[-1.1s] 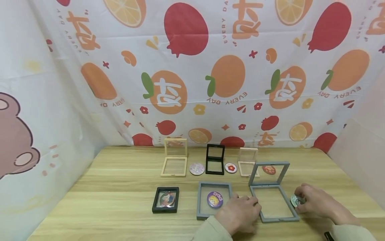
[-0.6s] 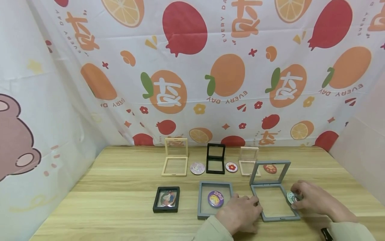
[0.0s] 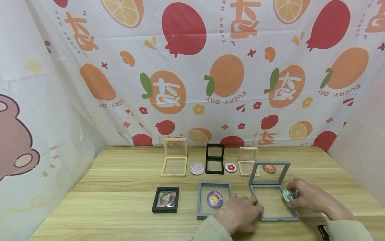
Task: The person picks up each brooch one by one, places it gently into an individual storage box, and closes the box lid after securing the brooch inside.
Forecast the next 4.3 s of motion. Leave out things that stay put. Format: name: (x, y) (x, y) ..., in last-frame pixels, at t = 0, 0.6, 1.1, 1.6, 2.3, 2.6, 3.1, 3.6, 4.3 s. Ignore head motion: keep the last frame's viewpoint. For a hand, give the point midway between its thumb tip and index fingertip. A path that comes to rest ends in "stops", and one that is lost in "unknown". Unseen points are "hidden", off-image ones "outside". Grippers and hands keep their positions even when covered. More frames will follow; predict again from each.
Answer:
round mint-green brooch: (288, 196) (284, 197) (282, 197) (280, 198) (278, 198) (278, 198) (275, 198) (272, 198) (270, 199)
right hand: (278, 199) (273, 200) (271, 200) (270, 201) (269, 200) (269, 201) (266, 201) (263, 201) (261, 204)

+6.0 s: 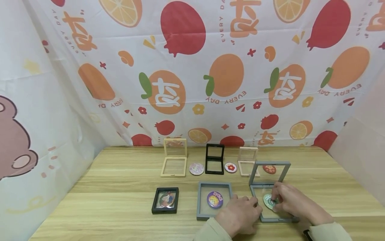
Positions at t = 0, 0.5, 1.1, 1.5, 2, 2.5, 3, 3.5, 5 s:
left hand: (249, 224) (249, 225) (256, 207) (249, 186) (244, 174) (244, 168) (246, 164) (248, 167) (249, 175)
right hand: (263, 208) (263, 208) (269, 201) (279, 184) (283, 174) (279, 167) (274, 167) (270, 171) (267, 183)

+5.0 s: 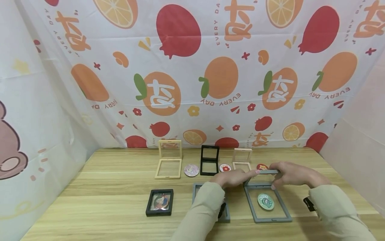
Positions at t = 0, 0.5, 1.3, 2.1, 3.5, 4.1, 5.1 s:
left hand: (243, 176) (244, 179) (245, 181) (244, 184) (243, 193) (243, 193) (240, 195)
right hand: (260, 184) (261, 189) (264, 183) (263, 190) (266, 195) stops

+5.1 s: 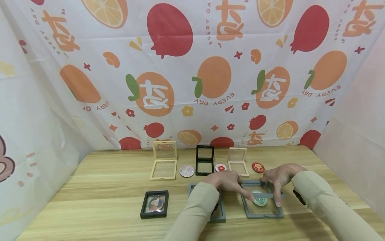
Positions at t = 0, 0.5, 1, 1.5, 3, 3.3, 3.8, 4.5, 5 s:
left hand: (235, 194) (235, 196) (236, 198) (237, 198) (238, 206) (238, 207) (239, 209) stops

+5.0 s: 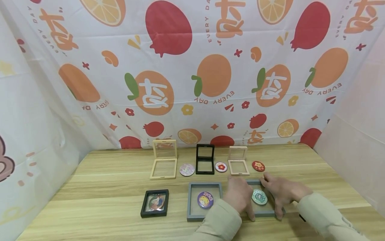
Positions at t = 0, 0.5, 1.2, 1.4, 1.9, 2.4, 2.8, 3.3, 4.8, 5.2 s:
left hand: (241, 209) (242, 210) (238, 211) (239, 211) (238, 211) (238, 210) (238, 210) (240, 208) (193, 184) (182, 182)
right hand: (259, 199) (259, 200) (258, 200) (259, 200) (259, 200) (259, 200) (258, 200) (259, 198) (224, 175) (215, 175)

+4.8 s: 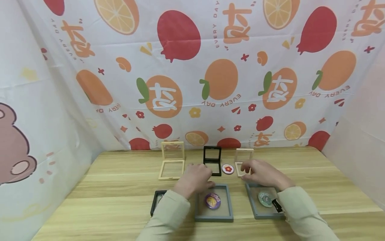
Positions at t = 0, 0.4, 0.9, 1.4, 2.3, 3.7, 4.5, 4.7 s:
left hand: (201, 184) (190, 182) (179, 179) (169, 177) (157, 175) (150, 176) (150, 175) (148, 178)
right hand: (231, 177) (222, 176) (213, 175) (207, 173) (200, 174) (189, 175) (187, 176) (187, 176)

